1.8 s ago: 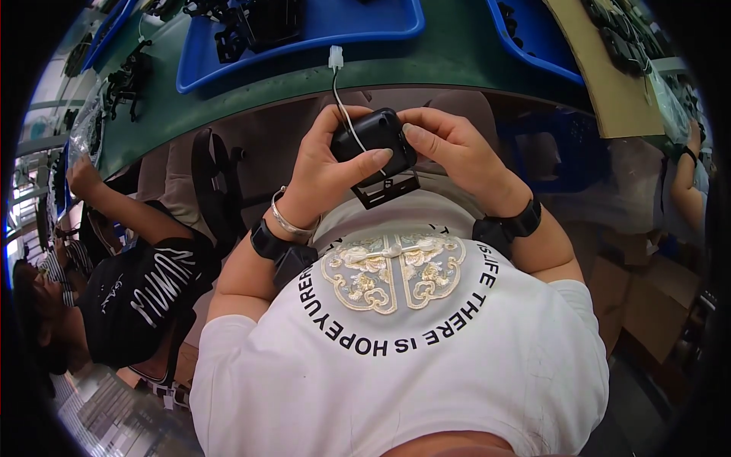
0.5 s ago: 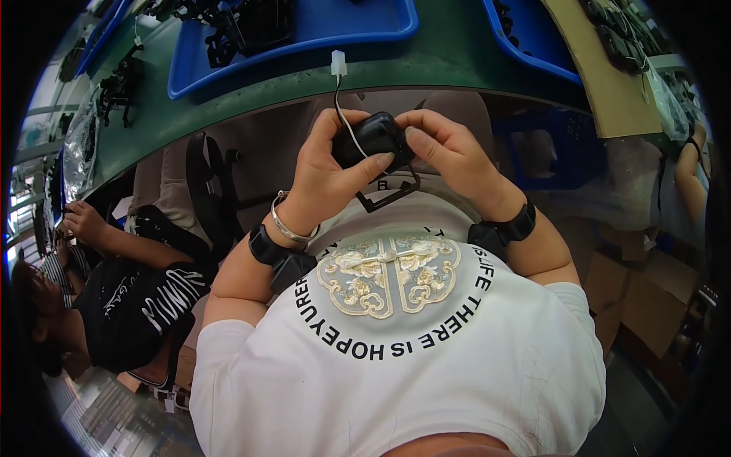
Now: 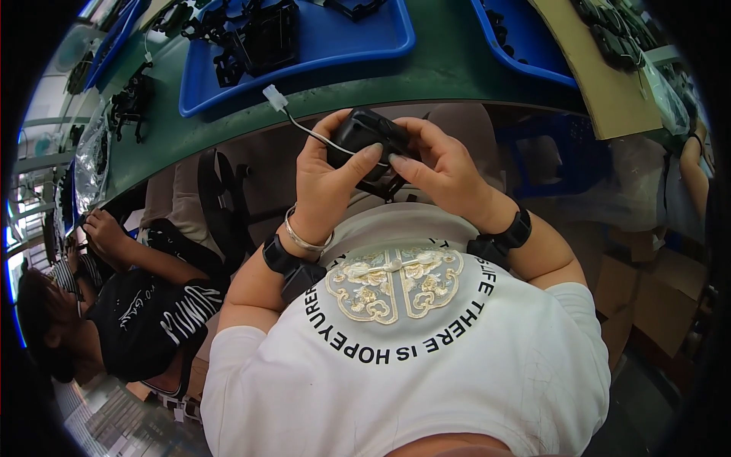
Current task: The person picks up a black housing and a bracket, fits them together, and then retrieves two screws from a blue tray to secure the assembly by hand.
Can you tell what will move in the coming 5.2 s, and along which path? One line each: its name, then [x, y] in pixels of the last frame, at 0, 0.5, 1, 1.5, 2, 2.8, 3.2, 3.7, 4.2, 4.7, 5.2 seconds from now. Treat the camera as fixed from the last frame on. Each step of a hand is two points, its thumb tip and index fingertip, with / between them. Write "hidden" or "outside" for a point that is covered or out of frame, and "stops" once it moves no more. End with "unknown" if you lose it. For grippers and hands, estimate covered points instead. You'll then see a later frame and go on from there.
black housing with bracket and white cable: [365, 146] [384, 174] [364, 162] [373, 170] [368, 151] [370, 156] [363, 147] [370, 147] [368, 148] [357, 141] [365, 145]
black thumb screw: hidden hidden hidden hidden [430, 144] [411, 152] [405, 145] [408, 138] [402, 139] [397, 127] [404, 129]
left hand: [376, 149]/[357, 116] [392, 204]/[383, 133] [351, 174]/[378, 130] [351, 175]/[366, 134] [354, 154]/[356, 124] [377, 168]/[361, 131] [372, 162]/[354, 125] [377, 165]/[359, 124] [382, 170]/[360, 127] [381, 156]/[355, 121] [388, 167]/[360, 129]
right hand: [400, 163]/[391, 130] [402, 163]/[389, 139] [514, 14]/[508, 4] [520, 14]/[519, 7] [427, 152]/[430, 124] [401, 161]/[419, 147] [403, 158]/[411, 137] [403, 142]/[414, 133] [403, 140]/[412, 147] [400, 134]/[408, 125] [405, 138]/[401, 122]

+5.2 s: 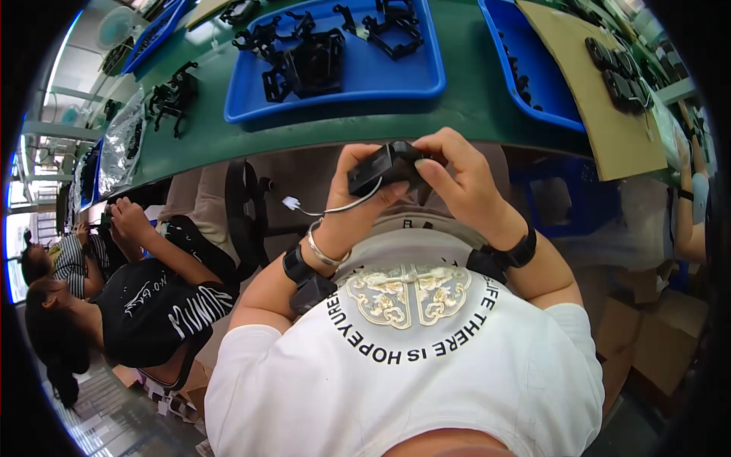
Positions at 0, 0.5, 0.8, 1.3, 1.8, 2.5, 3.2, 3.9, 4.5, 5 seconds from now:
black housing with bracket and white cable: [386, 169] [376, 148] [362, 142] [355, 127] [353, 127] [354, 130] [351, 127] [363, 129] [377, 140] [405, 164]
black thumb screw: [420, 158] [412, 132] [402, 126] [390, 112] [387, 109] [384, 111] [381, 107] [391, 112] [415, 128] hidden
left hand: [403, 190]/[383, 155] [391, 167]/[366, 135] [368, 153]/[339, 128] [368, 137]/[339, 116] [363, 133]/[337, 114] [369, 135]/[342, 117] [373, 135]/[342, 116] [380, 139]/[350, 117] [391, 152]/[372, 123] [397, 151]/[398, 139]
right hand: [420, 165]/[418, 152] [418, 186]/[415, 124] [393, 196]/[392, 127] [386, 186]/[384, 113] [390, 171]/[398, 96] [389, 170]/[402, 94] [387, 190]/[395, 108] [391, 180]/[404, 103] [417, 154]/[412, 117] [430, 166]/[421, 136]

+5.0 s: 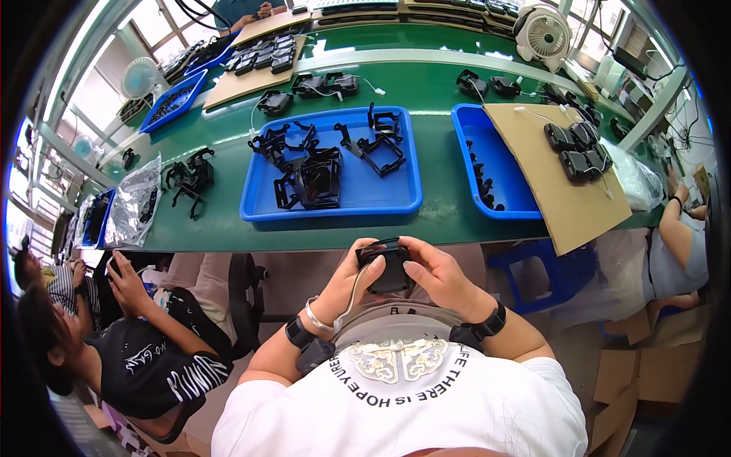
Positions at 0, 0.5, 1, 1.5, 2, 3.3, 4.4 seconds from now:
black housing with bracket and white cable: [385, 266] [384, 275] [384, 269] [404, 245] [426, 209] [406, 184] [410, 188]
left hand: [378, 257]/[379, 245] [365, 256]/[379, 252] [372, 258]/[380, 250] [391, 232]/[396, 222] [404, 180]/[417, 184] [371, 180]/[394, 174] [379, 182]/[394, 173]
right hand: [405, 267]/[398, 242] [404, 266]/[396, 247] [406, 261]/[396, 238] [430, 243]/[418, 215] [459, 194]/[441, 177] [439, 180]/[427, 157] [440, 175]/[424, 159]

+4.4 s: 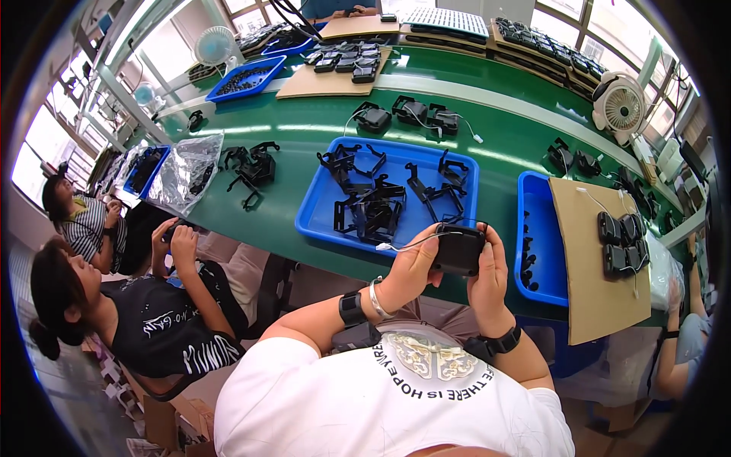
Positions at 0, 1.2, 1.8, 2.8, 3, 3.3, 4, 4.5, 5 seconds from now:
black housing with bracket and white cable: [459, 249] [450, 257] [436, 260] [440, 259] [441, 261] [444, 258] [517, 127] [525, 141] [531, 144]
left hand: [433, 237]/[449, 229] [425, 247]/[442, 239] [409, 245]/[430, 250] [418, 241]/[440, 249] [418, 245]/[439, 245] [421, 244]/[440, 238] [410, 296]/[430, 279] [398, 297]/[411, 287] [395, 289]/[407, 282]
right hand: [489, 246]/[479, 224] [485, 248]/[469, 229] [467, 255]/[457, 236] [476, 256]/[461, 238] [472, 253]/[461, 237] [473, 252]/[463, 234] [528, 118]/[520, 127] [535, 138]/[533, 144] [596, 172]/[597, 160]

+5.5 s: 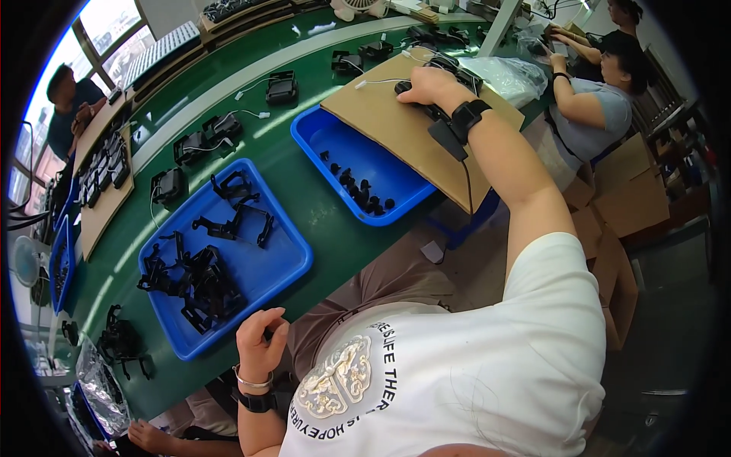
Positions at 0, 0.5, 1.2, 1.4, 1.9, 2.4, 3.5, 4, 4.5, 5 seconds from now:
black housing with white cable: [412, 91] [324, 141] [265, 316] [250, 325] [240, 334] [250, 326] [239, 314] [250, 314] [261, 315] [273, 317]
black metal bracket: [247, 224] [247, 224] [247, 224] [236, 226] [268, 262] [292, 300] [265, 327] [275, 329] [288, 334] [301, 340]
left hand: [281, 325]/[281, 313] [301, 326]/[287, 293] [239, 329]/[236, 299] [233, 338]/[225, 310] [225, 348]/[216, 321] [234, 340]/[223, 318] [240, 332]/[219, 304] [252, 323]/[230, 305] unknown
right hand: [404, 101]/[419, 86] [329, 166]/[322, 112] [262, 302]/[236, 268] [246, 231]/[244, 214] [285, 276]/[280, 263] [293, 306]/[278, 293] [266, 313]/[263, 305] [339, 198]/[330, 183] [361, 176]/[351, 173] [316, 297]/[302, 283]

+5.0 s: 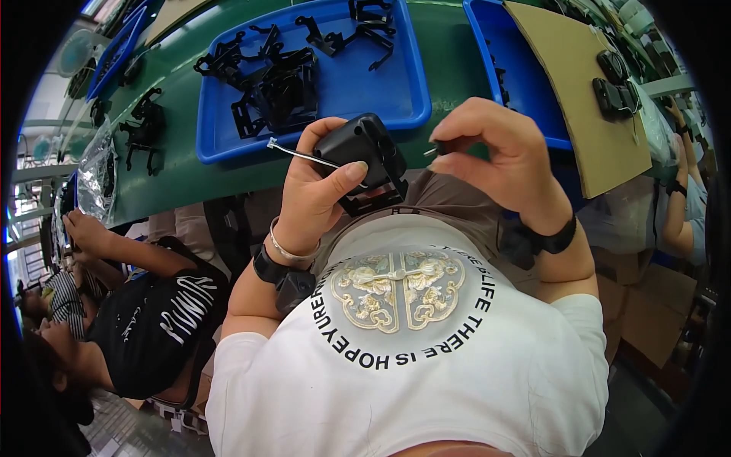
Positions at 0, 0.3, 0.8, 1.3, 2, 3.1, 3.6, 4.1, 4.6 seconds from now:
black housing with white cable: [359, 153] [364, 159] [364, 152] [367, 150] hidden [373, 152] [343, 135] [334, 129] [336, 131]
black metal bracket: [377, 197] [382, 203] [379, 196] [381, 192] hidden [390, 196] [372, 167] [364, 160] [367, 162]
black thumb screw: [440, 149] [408, 153] [406, 149] [407, 143] [408, 140] [410, 137] [382, 121] [369, 118] [373, 119]
left hand: [359, 163]/[346, 119] [375, 176]/[354, 127] [384, 178]/[358, 122] [381, 156]/[362, 119] unknown
right hand: [443, 156]/[445, 130] [405, 173]/[412, 145] [403, 160]/[416, 148] [408, 147]/[415, 138] [425, 139]/[420, 136] [412, 116]/[416, 130] [404, 157]/[382, 115] [393, 198]/[368, 131] [394, 164]/[381, 95]

